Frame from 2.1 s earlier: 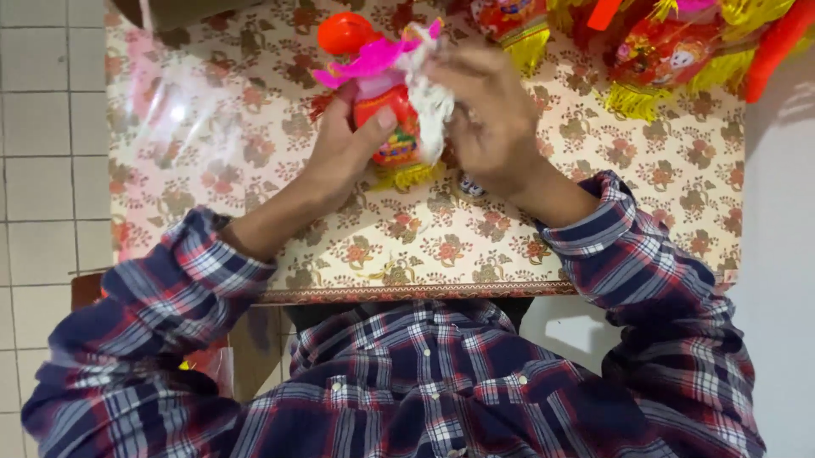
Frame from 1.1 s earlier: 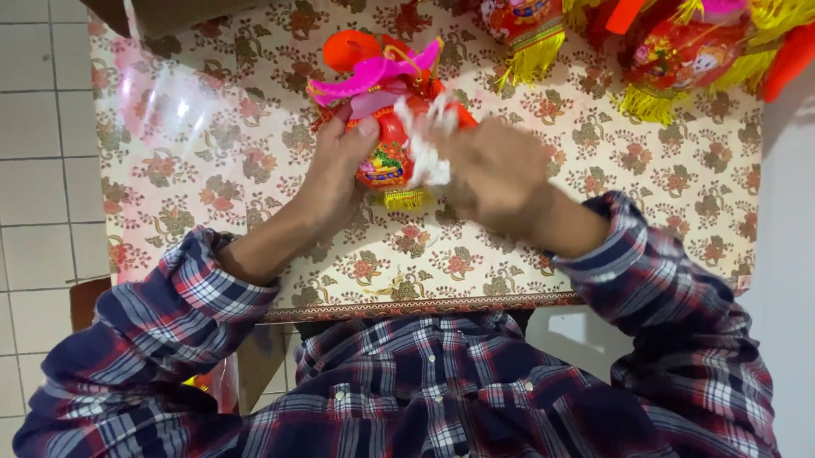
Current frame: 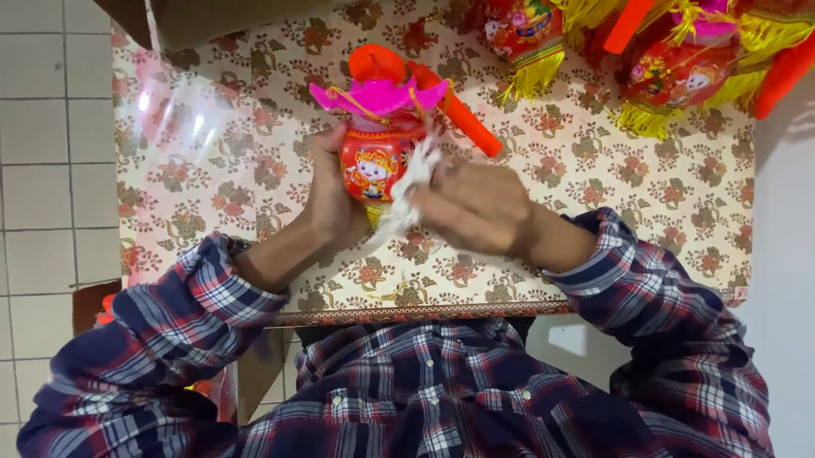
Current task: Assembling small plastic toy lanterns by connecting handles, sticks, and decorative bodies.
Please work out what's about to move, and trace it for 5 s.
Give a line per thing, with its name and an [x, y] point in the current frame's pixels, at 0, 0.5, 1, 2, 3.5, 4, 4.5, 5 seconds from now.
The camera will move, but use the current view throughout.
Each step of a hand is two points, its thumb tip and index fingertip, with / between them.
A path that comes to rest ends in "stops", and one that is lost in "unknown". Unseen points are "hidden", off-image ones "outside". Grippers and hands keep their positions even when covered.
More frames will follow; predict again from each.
small red lantern with pink roof: [378, 142] [382, 149] [384, 129] [381, 130] [396, 151] [388, 148] [384, 137] [372, 130]
white rag: [411, 184] [423, 172] [426, 150] [426, 152] [450, 171] [442, 191] [453, 169] [483, 141]
left hand: [334, 110]/[396, 125] [343, 115]/[401, 132] [345, 128]/[403, 121] [328, 107]/[394, 112] [347, 142]/[401, 152] [327, 137]/[388, 130] [331, 135]/[384, 97] [334, 150]/[362, 76]
right hand: [426, 195]/[405, 195] [430, 180]/[415, 159] [442, 166]/[422, 146] [448, 170]/[437, 156] [461, 170]/[457, 150] [430, 209]/[443, 188] [448, 177]/[446, 160] [479, 128]/[476, 141]

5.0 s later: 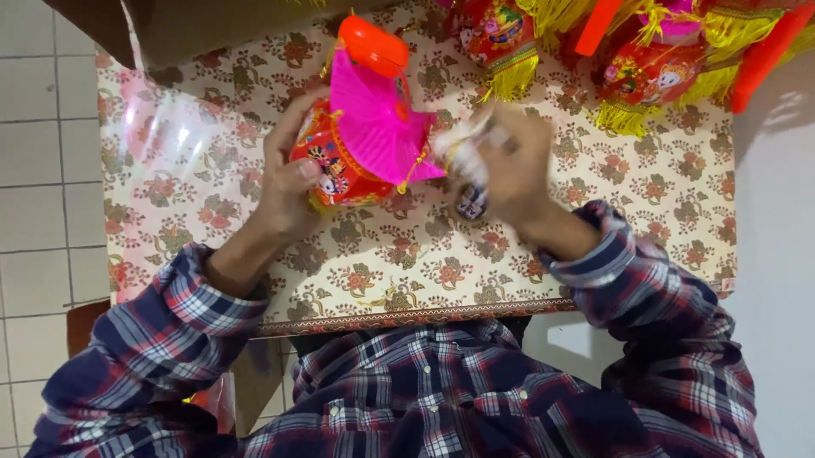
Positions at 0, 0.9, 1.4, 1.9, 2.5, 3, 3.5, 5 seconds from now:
small red lantern with pink roof: [353, 140] [368, 157] [372, 160] [385, 169] [306, 144] [266, 114] [331, 109] hidden
white rag: [462, 146] [452, 145] [443, 152] [437, 142] [420, 57] [411, 111] stops
left hand: [314, 160]/[341, 88] [341, 177]/[359, 109] [369, 182]/[369, 117] [395, 207]/[386, 133] [256, 169]/[296, 94] [187, 117]/[234, 81] [302, 125]/[302, 78] unknown
right hand: [458, 134]/[456, 147] [457, 155]/[451, 140] [439, 171]/[440, 153] [450, 151]/[440, 139] [450, 85]/[437, 40] [412, 141]/[391, 81] [443, 103]/[478, 71] unknown

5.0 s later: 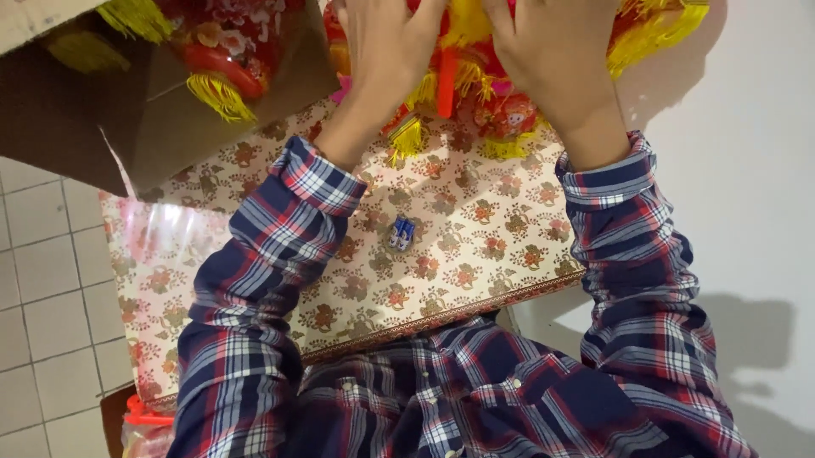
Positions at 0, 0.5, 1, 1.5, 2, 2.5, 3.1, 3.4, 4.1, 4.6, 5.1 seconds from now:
large red cylindrical lantern: [232, 45] [232, 45] [232, 45] [232, 45] [217, 108] [164, 226] [167, 272] [212, 281] [219, 261] [202, 250] [240, 233]
orange handle tube: hidden hidden hidden hidden hidden [251, 232] [251, 232] [251, 232] [251, 232] [251, 232] [309, 233]

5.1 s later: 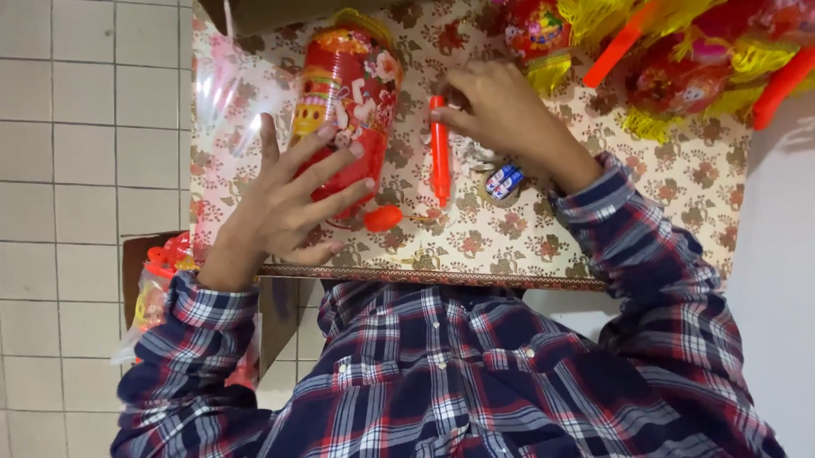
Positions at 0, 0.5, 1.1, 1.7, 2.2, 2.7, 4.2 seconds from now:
orange handle tube: [439, 142] [475, 131] [526, 144] [526, 149] [532, 129] [525, 133] [526, 120]
orange handle cap: [442, 193] [442, 185] [468, 200] [473, 194] [479, 193] stops
left hand: [347, 247]/[373, 180] [471, 207]/[435, 165] [464, 198]/[481, 178] [468, 195]/[487, 177] [467, 187]/[486, 171] [468, 186]/[481, 171] [479, 201]/[484, 177]
right hand: [433, 117]/[443, 99] [468, 89]/[484, 69] [494, 100]/[475, 87] [508, 93]/[475, 81] [518, 108]/[514, 66] [525, 111]/[516, 81] [517, 72]/[524, 61]

